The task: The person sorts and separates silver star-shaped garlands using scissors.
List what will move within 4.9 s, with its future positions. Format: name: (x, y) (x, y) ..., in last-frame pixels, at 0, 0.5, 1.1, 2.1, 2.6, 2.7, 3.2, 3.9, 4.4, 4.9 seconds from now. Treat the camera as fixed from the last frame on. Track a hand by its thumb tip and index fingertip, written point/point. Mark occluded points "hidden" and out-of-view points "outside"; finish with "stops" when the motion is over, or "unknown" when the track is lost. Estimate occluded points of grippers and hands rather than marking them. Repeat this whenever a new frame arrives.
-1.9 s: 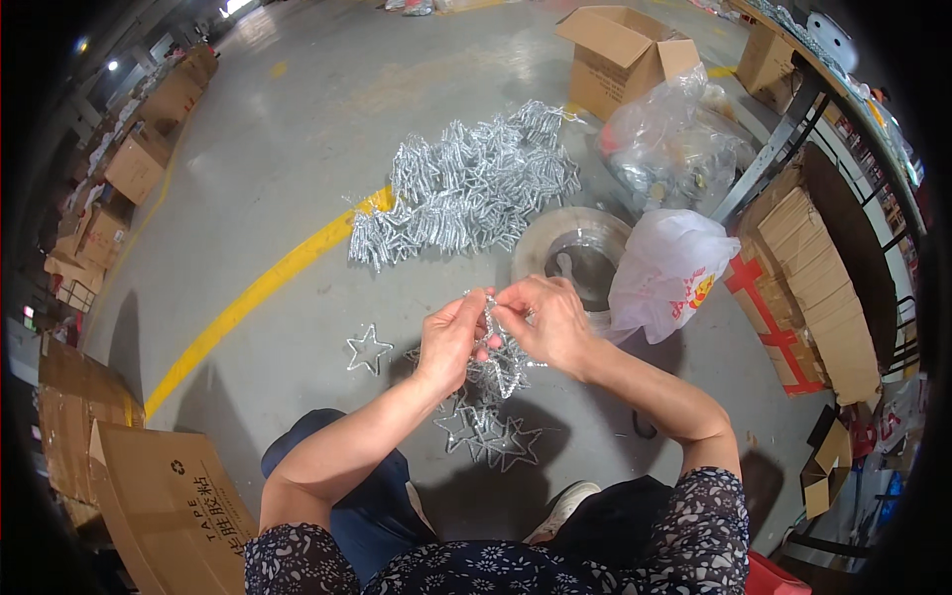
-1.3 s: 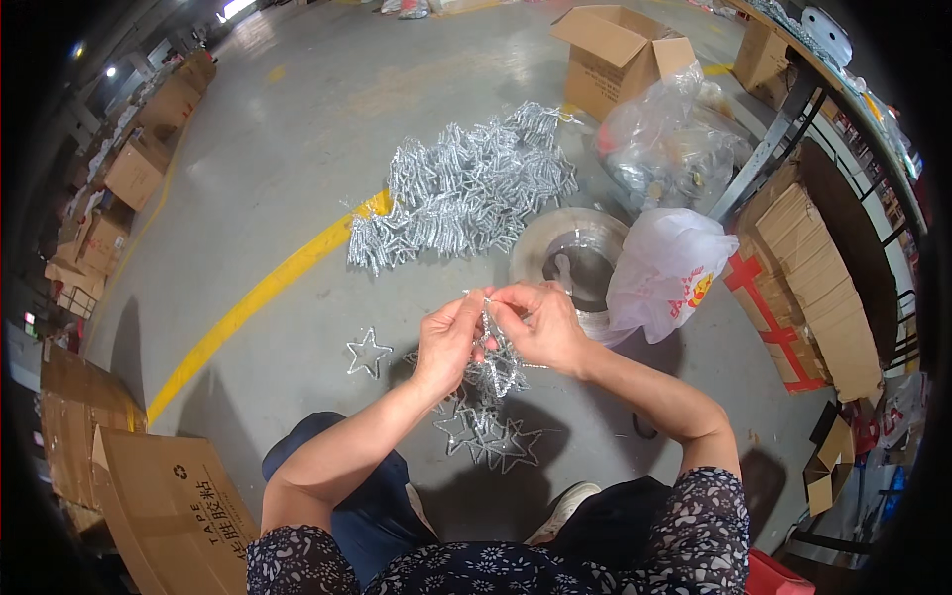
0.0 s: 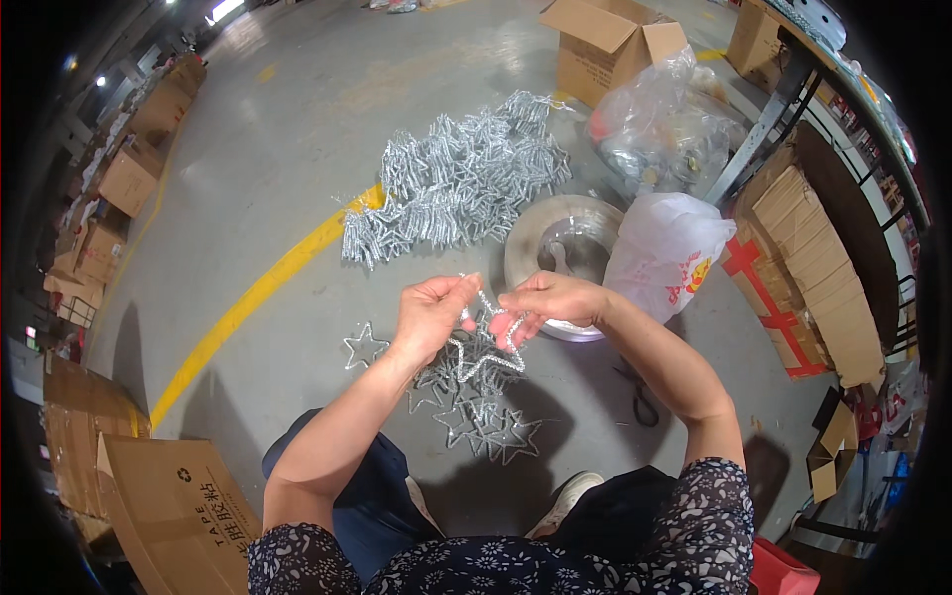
silver star ornament: (486, 336) (483, 340) (485, 325) (488, 324) (488, 326) (488, 326) (493, 349) (499, 368) (497, 359) (498, 356)
left hand: (474, 279)/(480, 288) (478, 285)/(482, 291) (469, 275)/(473, 266) (476, 319)/(476, 308) (474, 318)/(468, 308) (474, 318)/(468, 306) (476, 332)/(478, 321) (489, 352)/(483, 330) (490, 338)/(485, 333) (487, 331)/(489, 323)
right hand: (502, 301)/(498, 329) (499, 314)/(492, 333) (492, 300)/(485, 308) (507, 300)/(510, 308) (504, 308)/(507, 313) (505, 310)/(507, 313) (505, 331)/(499, 311) (498, 326)/(505, 325) (513, 283)/(507, 297) (514, 305)/(512, 296)

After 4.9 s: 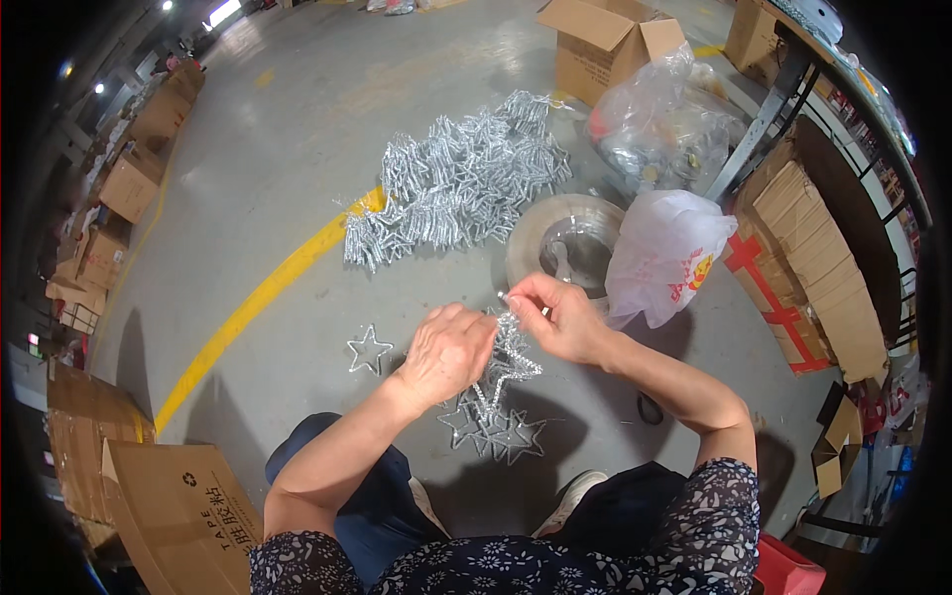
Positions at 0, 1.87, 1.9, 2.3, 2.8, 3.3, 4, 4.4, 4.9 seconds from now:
silver star ornament: (500, 357) (487, 350) (487, 349) (487, 355) (497, 317) (499, 307) (499, 313) (510, 310) (493, 312)
left hand: (488, 332)/(490, 324) (480, 325)/(481, 311) (481, 325)/(483, 312) (489, 332)/(490, 321) (486, 299)/(475, 310) (476, 294)/(469, 294) (480, 299)/(477, 302) (487, 303)/(481, 307) (489, 293)/(480, 285)
right hand: (514, 306)/(513, 297) (500, 304)/(499, 301) (501, 304)/(500, 301) (500, 312)/(496, 300) (502, 279)/(498, 281) (511, 259)/(506, 263) (512, 267)/(507, 269) (518, 259)/(513, 258) (517, 260)/(516, 242)

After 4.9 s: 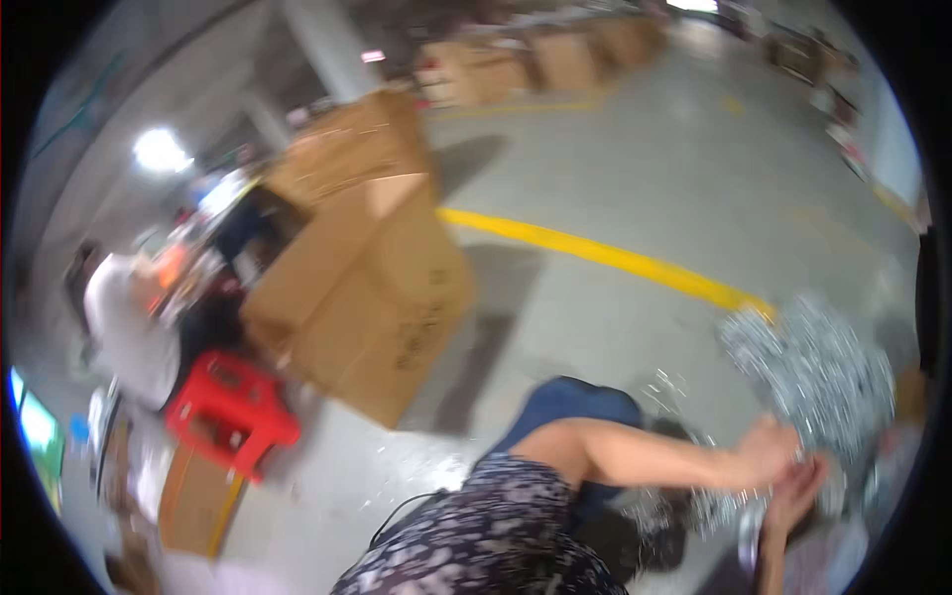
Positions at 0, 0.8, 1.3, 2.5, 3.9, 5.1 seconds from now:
silver star ornament: (764, 479) (765, 462) (764, 464) (752, 458) (742, 471) (736, 493)
left hand: (778, 468)/(780, 458) (776, 436)/(789, 424) (775, 441)/(785, 429) (773, 433)/(773, 432) (765, 451)/(766, 451) (751, 475)/(754, 471)
right hand: (800, 468)/(808, 456) (797, 443)/(797, 439) (796, 448)/(797, 444) (768, 466)/(768, 460) (758, 479)/(762, 470) (769, 482)/(766, 477)

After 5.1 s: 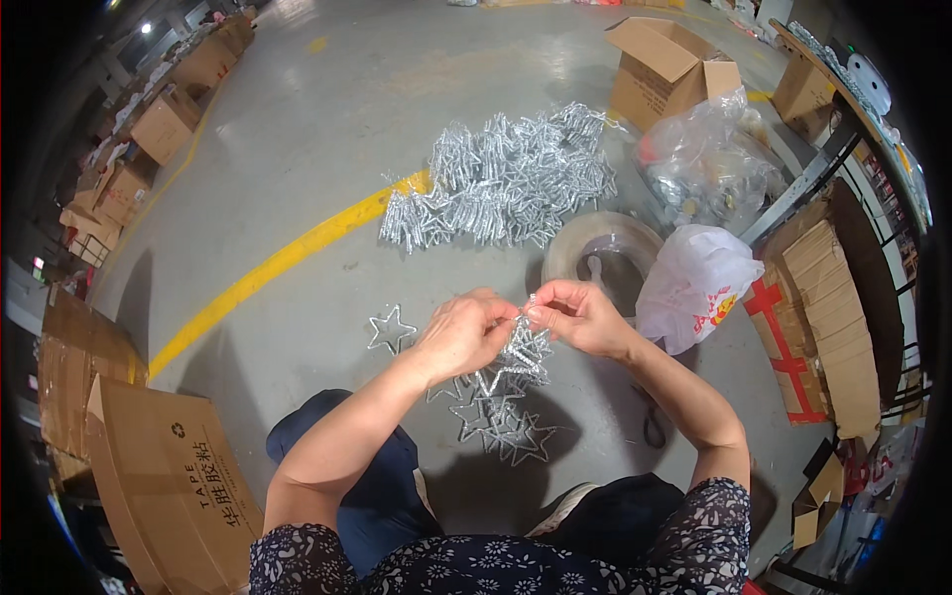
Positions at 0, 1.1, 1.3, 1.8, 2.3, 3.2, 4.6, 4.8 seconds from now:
silver star ornament: (512, 354) (498, 319) (512, 317) (540, 303) (440, 289) (451, 295) (465, 304) (453, 316)
left hand: (509, 327)/(511, 319) (497, 310)/(489, 312) (503, 308)/(496, 309) (515, 306)/(512, 301) (427, 255)/(427, 242) (448, 262)/(444, 254) (454, 271)/(464, 259) (449, 278)/(456, 269)
right hand: (534, 315)/(529, 313) (501, 302)/(496, 294) (512, 296)/(506, 290) (558, 281)/(553, 269) (610, 329)/(605, 326) (590, 428)/(591, 423) (556, 395)/(554, 383) (562, 355)/(564, 336)

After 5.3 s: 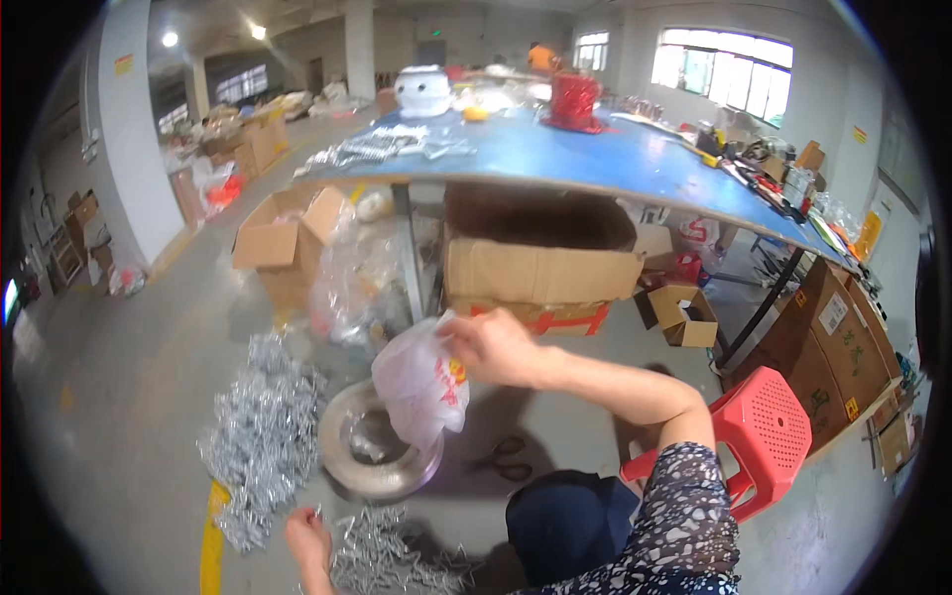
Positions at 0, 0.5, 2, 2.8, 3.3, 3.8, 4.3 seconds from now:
silver star ornament: (323, 533) (333, 542) outside outside (332, 586) (298, 537) (299, 536)
white plastic bag with red and yellow print: (422, 379) (425, 364) (446, 369) stops
left hand: (314, 519)/(313, 512) (319, 524)/(317, 517) outside outside (304, 580)/(297, 580) (280, 536)/(272, 534) (277, 530)/(264, 528)
right hand: (456, 347)/(448, 336) (419, 404)/(408, 388) (373, 367)/(375, 368) (363, 350)/(364, 341) (340, 397)/(336, 396) (320, 514)/(312, 514) (313, 536)/(315, 538)

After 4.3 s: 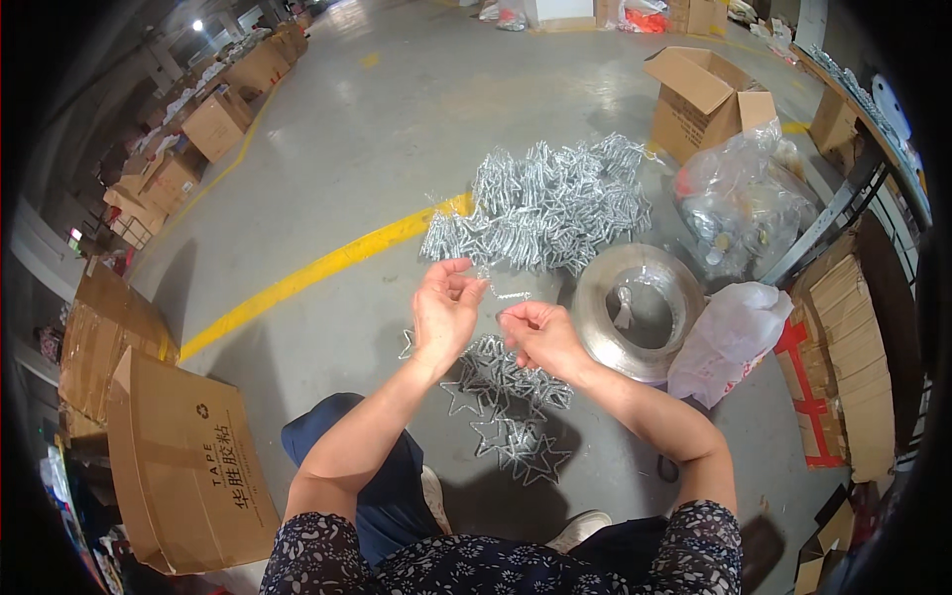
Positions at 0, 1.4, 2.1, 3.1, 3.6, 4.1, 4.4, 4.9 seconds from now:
silver star ornament: (491, 306) (509, 371) (513, 377) (508, 320) (512, 336) (519, 339) (521, 340) (528, 353)
left hand: (480, 282)/(470, 268) (519, 338)/(516, 333) (522, 344)/(517, 340) (493, 296)/(486, 295) (510, 309)/(504, 306) (514, 310)/(511, 306) (517, 309)/(512, 304) (532, 321)/(527, 314)
right hand: (503, 321)/(500, 323) (542, 324)/(539, 320) (542, 331)/(537, 329) (521, 327)/(524, 319) (530, 323)/(532, 320) (536, 324)/(536, 321) (537, 321)/(543, 320) (556, 338)/(564, 335)

